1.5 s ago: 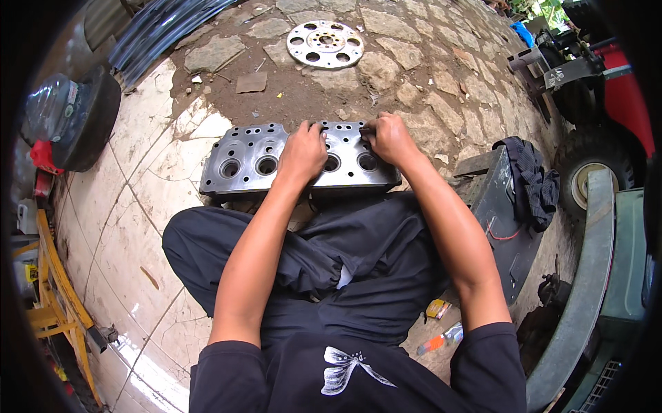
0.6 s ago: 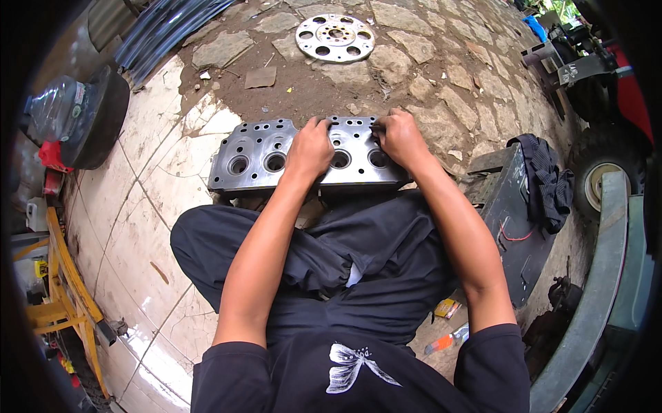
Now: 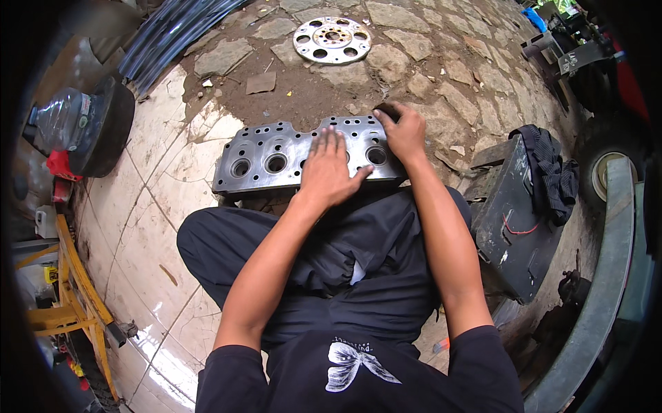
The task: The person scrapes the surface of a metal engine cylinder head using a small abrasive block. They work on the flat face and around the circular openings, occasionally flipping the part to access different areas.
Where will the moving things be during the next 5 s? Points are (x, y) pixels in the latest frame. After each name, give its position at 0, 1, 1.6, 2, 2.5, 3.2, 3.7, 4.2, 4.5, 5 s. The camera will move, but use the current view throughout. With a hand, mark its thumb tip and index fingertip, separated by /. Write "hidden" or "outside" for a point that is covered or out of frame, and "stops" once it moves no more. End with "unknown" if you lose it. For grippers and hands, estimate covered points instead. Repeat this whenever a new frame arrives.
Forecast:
small dark brown piece of sandpaper: (389, 110) (425, 92) (385, 122) (385, 127) (382, 130) (391, 128) (387, 132) (380, 136) (379, 136) (406, 112)
left hand: (367, 163)/(342, 132) (399, 176)/(390, 143) (347, 129)/(354, 131) (346, 125)/(351, 127) stops
right hand: (377, 113)/(381, 106) (408, 89)/(415, 86) (381, 131)/(383, 121) (381, 135)/(381, 124) (381, 136)/(380, 125) (384, 133)/(389, 124) (385, 140)/(383, 127) (383, 137)/(378, 130) (383, 138)/(378, 130) (394, 118)/(395, 112)

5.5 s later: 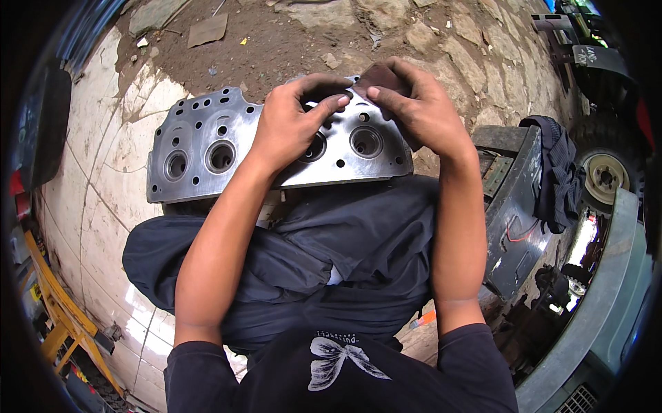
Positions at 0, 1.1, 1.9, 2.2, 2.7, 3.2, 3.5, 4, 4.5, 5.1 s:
small dark brown piece of sandpaper: (381, 83) (371, 104) (357, 95) (355, 87) (357, 88) (361, 95) (368, 95) (389, 99) (373, 105) (373, 107)
left hand: (346, 99)/(344, 89) (331, 93)/(333, 81) (323, 88)/(323, 79) (324, 87)/(323, 77) (326, 84)/(327, 73) (327, 94)/(326, 82) (333, 91)/(333, 76) (327, 90)/(320, 77) (333, 93)/(325, 80) (326, 93)/(321, 82)
right hand: (367, 93)/(375, 75) (361, 66)/(348, 75) (332, 96)/(338, 86) (335, 94)/(336, 86) (341, 92)/(345, 78) (340, 103)/(345, 85) (345, 94)/(345, 88) (381, 102)/(382, 92) (378, 105)/(372, 99) (382, 108)/(371, 103)

